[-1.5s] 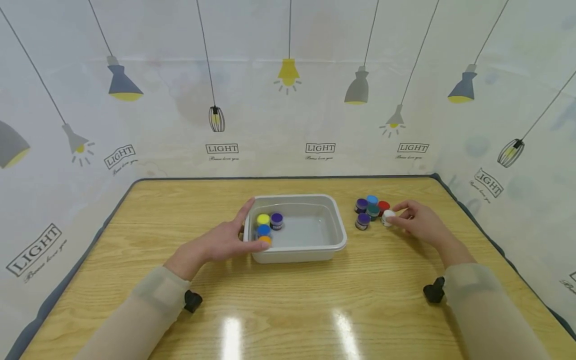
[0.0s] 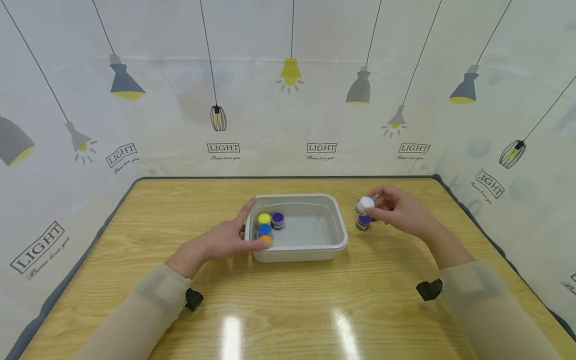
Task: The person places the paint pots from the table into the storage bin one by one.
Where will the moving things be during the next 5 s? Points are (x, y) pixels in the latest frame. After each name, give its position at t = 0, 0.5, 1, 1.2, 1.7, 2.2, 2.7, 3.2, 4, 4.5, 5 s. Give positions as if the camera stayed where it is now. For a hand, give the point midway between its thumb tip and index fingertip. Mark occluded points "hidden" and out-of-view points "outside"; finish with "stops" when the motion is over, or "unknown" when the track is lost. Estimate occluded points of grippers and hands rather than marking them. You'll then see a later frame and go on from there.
white-lidded paint pot: (365, 205) (319, 205) (287, 219) (283, 226) (280, 230) stops
right hand: (362, 204) (319, 206) (288, 218) (283, 222) (280, 226) (280, 227) (280, 227) (280, 226) (316, 211) (359, 218) (384, 213)

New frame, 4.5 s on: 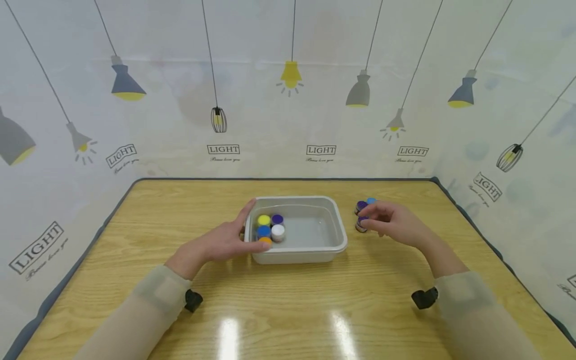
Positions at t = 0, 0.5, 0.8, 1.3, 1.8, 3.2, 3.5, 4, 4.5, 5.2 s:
red-lidded paint pot: (383, 211) (383, 211) (383, 211) (383, 210) (388, 213) (337, 217) (314, 222) (286, 231) (278, 236) (277, 243)
right hand: (358, 220) (383, 216) (383, 208) (379, 206) (383, 210) (336, 217) (315, 222) (287, 229) (279, 234) (280, 239)

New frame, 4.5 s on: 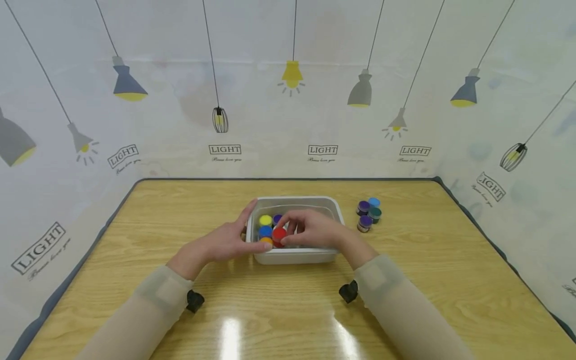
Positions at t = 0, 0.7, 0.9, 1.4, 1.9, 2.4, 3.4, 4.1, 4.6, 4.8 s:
right hand: (280, 235) (282, 239) (282, 240) (282, 240) (284, 229) (314, 218) (363, 219) (360, 221) stops

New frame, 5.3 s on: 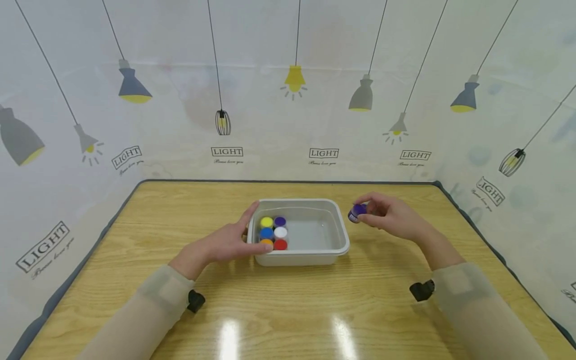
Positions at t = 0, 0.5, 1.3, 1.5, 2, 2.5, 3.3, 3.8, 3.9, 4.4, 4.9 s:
purple-lidded paint pot: (357, 212) (324, 210) (298, 214) (296, 217) (296, 223) stops
right hand: (354, 211) (321, 209) (296, 212) (294, 217) (293, 222) (294, 221) (297, 220) (296, 219) (296, 216) (322, 202) (361, 209)

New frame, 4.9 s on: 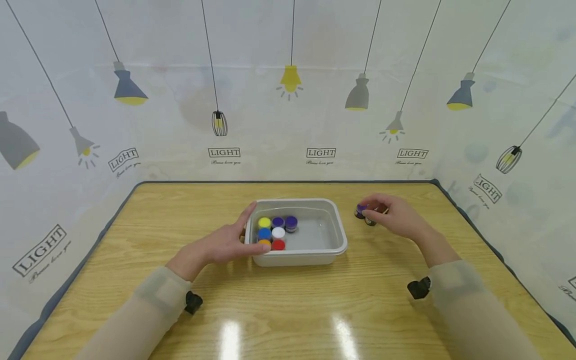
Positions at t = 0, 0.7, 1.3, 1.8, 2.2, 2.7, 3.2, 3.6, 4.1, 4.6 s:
green-lidded paint pot: (370, 220) (370, 220) (371, 217) (373, 222) (362, 213) (329, 215) (303, 217) (293, 223) (293, 233) (291, 235)
right hand: (358, 208) (372, 214) (369, 214) (368, 217) (360, 211) (330, 213) (304, 216) (295, 221) (293, 230) (294, 231)

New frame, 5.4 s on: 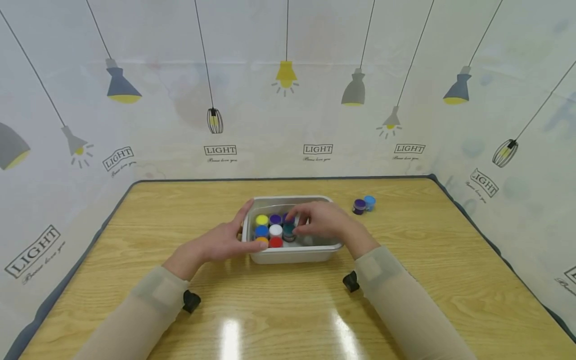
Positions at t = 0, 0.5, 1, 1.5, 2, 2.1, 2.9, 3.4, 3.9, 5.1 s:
light-blue-lidded paint pot: (369, 203) (369, 203) (369, 203) (369, 203) (369, 203) (369, 203) (369, 203) (374, 203) (355, 204) (292, 221)
right hand: (291, 225) (291, 219) (311, 202) (352, 198) (368, 198) (368, 199) (368, 201) (372, 201) (355, 203) (296, 220)

